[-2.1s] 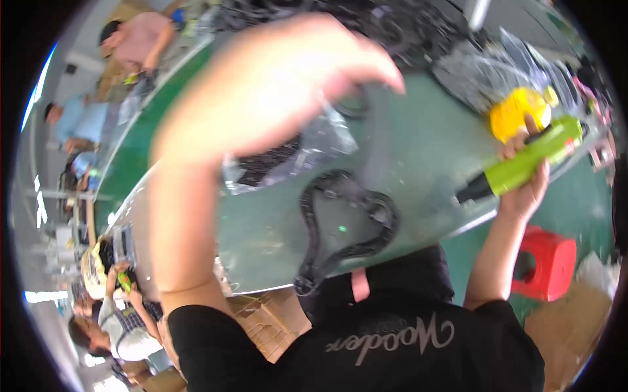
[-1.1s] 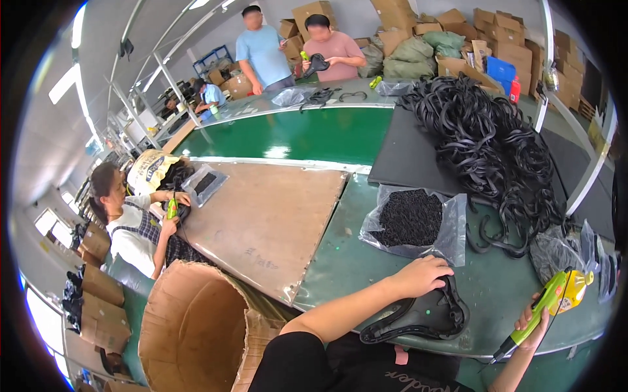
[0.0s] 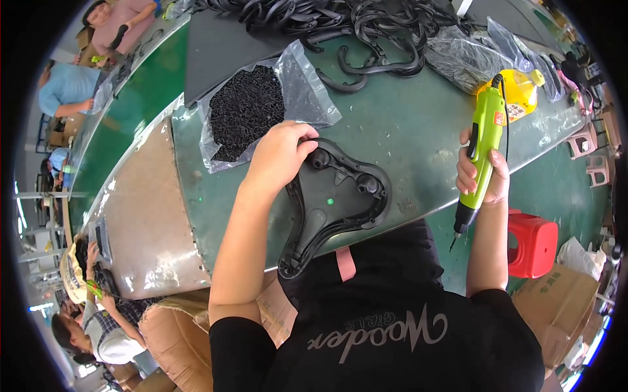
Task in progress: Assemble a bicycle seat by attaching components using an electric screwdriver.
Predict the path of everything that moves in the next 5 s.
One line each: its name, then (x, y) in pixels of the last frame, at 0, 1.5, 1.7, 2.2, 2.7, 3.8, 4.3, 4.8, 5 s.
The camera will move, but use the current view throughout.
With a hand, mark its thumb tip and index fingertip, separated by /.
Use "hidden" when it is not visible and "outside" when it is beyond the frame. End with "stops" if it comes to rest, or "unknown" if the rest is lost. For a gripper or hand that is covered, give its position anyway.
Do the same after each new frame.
green electric screwdriver: (482, 152) (407, 164) (401, 172) (400, 173) (486, 144) (371, 143) (364, 138) (394, 152) (393, 124)
left hand: (313, 146)/(311, 136) (326, 145)/(326, 138) (334, 152)/(336, 145) (340, 160)/(342, 155) (341, 160)/(342, 157) (342, 159)/(345, 160) (345, 160)/(349, 160) (346, 159)/(355, 157) (281, 105)/(277, 94)
right hand: (497, 149)/(465, 137) (398, 173)/(394, 164) (390, 184)/(388, 171) (389, 188)/(388, 173) (547, 158)/(480, 86) (386, 219)/(359, 136) (383, 207)/(345, 137) (443, 236)/(373, 154) (441, 181)/(386, 102)

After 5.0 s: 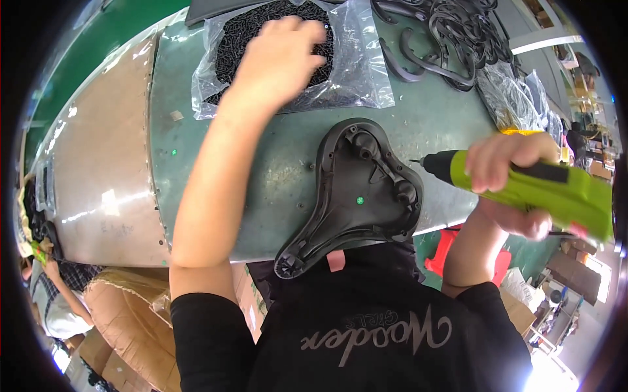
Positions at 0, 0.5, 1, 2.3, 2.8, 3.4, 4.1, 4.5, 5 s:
green electric screwdriver: (520, 186) (526, 177) (536, 201) (505, 154) (517, 187) (519, 168) (537, 215) (533, 246) (527, 301)
left hand: (325, 62)/(325, 47) (343, 96)/(337, 90) (385, 206)/(384, 196) (380, 141)/(382, 134) (380, 128)/(381, 122) (283, 55)/(273, 48) (386, 221)/(393, 217) (409, 265)/(411, 261) (409, 265)/(421, 266)
right hand: (537, 257)/(526, 165) (583, 214)/(564, 151) (593, 242)/(587, 191) (516, 237)/(477, 135) (479, 246)/(465, 139) (489, 171)/(502, 126) (573, 225)/(567, 191) (570, 257)/(564, 222) (541, 329)/(555, 297)

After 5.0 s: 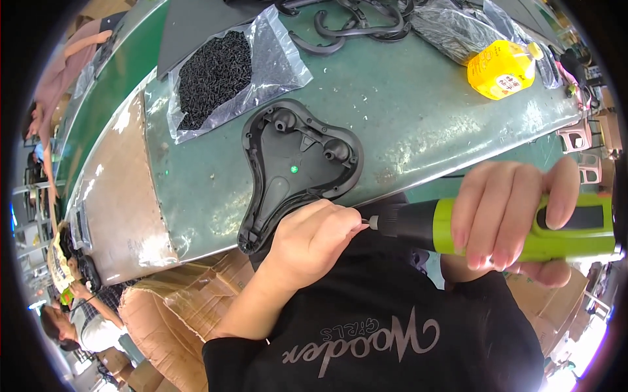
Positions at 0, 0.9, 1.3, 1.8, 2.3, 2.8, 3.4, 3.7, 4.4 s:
black bicycle saddle: (294, 167) (291, 167) (290, 168) (285, 170) (289, 165) (284, 157) (286, 162) (288, 163) (281, 163)
green electric screwdriver: (505, 227) (468, 117) (441, 115) (441, 113) (453, 122) (436, 127) (415, 139) (404, 132) (467, 131)
small black screw: (362, 221) (340, 154) (334, 152) (344, 158) (352, 158) (338, 153) (335, 155) (333, 155) hidden
left hand: (356, 223)/(352, 216) (346, 201)/(331, 187) (350, 204)/(332, 188) (355, 208)/(333, 189) (356, 204)/(334, 187) (350, 197)/(333, 154) (350, 204)/(338, 154) (350, 204)/(340, 152) (351, 196)/(337, 148)
right hand: (556, 277)/(557, 205) (530, 153)/(479, 77) (512, 152)/(457, 79) (519, 125)/(475, 72) (516, 136)/(483, 85) (500, 168)/(461, 87) (446, 190)/(429, 116) (429, 182)/(413, 113) (521, 166)/(485, 113)

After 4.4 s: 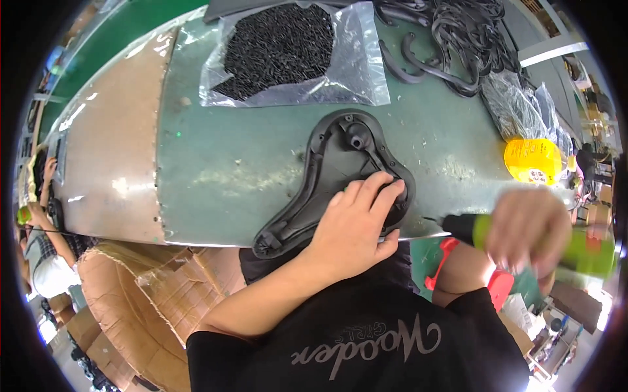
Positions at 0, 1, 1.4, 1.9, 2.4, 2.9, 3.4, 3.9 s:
black bicycle saddle: (341, 182) (350, 191) stops
green electric screwdriver: (530, 243) (523, 172) (532, 230) (506, 278) (517, 246) (489, 242) (459, 263) (459, 270)
small black screw: hidden hidden (367, 239) (380, 252) (389, 236) (367, 218) (359, 211) (364, 218)
left hand: (389, 234)/(398, 187) (271, 30)/(263, 44) (361, 228)/(366, 230) (364, 235)/(365, 233) (355, 231)/(361, 220) (359, 230)/(359, 220) (362, 221)/(359, 215) (365, 224)/(357, 219)
right hand: (548, 279)/(550, 243) (520, 167)/(514, 138) (591, 256)/(589, 204) (547, 337)/(569, 280) (559, 289)/(562, 217) (514, 321)/(529, 218) (450, 341)/(471, 263) (457, 339)/(466, 278)

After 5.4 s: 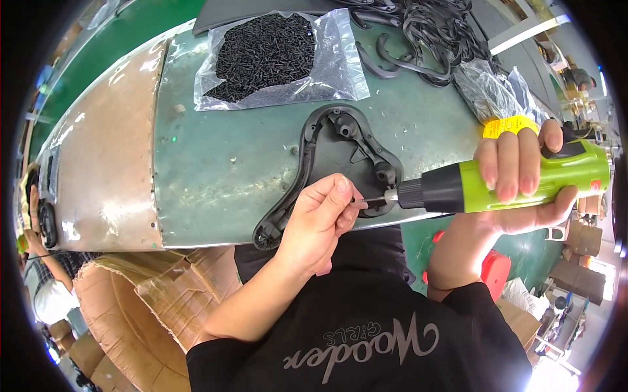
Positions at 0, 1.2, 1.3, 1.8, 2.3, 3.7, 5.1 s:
black bicycle saddle: (337, 171) (337, 209) stops
green electric screwdriver: (505, 181) (521, 149) (513, 140) (501, 150) (495, 179) (481, 147) (498, 131)
small black screw: (357, 201) (417, 172) (412, 167) (403, 160) (398, 166) (395, 143) hidden
left hand: (343, 178)/(357, 204) (351, 170)/(363, 147) (355, 169)/(364, 148) (359, 167)/(366, 146) (364, 174)/(383, 146) (369, 162)/(383, 151) (299, 65)/(296, 54)
right hand: (580, 205)/(561, 141) (563, 158)/(539, 115) (551, 144)/(523, 106) (543, 171)/(520, 122) (531, 221)/(528, 165) (515, 200)/(495, 131) (476, 134)/(471, 109)

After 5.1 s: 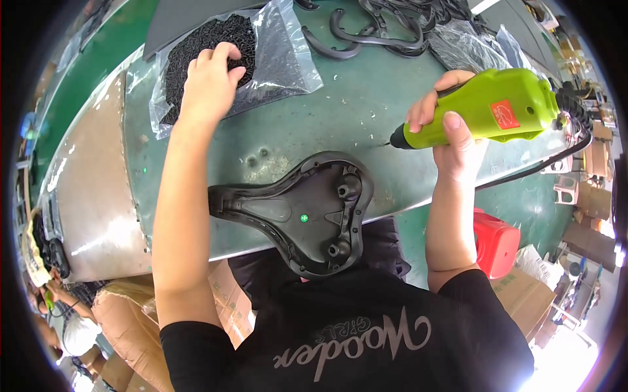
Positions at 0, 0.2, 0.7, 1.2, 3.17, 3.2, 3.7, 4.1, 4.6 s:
black bicycle saddle: (304, 214) (304, 214) (304, 214) (304, 214) (307, 214) (307, 214) (308, 213) (305, 214) (293, 206)
green electric screwdriver: (481, 110) (487, 119) (490, 129) (511, 212) (399, 207) (395, 207) (382, 151) (406, 169) (498, 119)
left hand: (247, 67)/(242, 57) (241, 65)/(233, 63) (219, 56)/(229, 49) (318, 187)/(330, 168) (312, 158)/(309, 163) (313, 158)/(310, 163) (312, 157)/(310, 162) (313, 157)/(309, 160) (279, 168)/(272, 152)
right hand: (449, 119)/(444, 85) (450, 124)/(447, 89) (457, 132)/(454, 97) (580, 267)/(584, 194) (391, 294)/(326, 189) (394, 298)/(322, 189) (378, 260)/(326, 146) (355, 258)/(314, 140) (483, 126)/(473, 79)

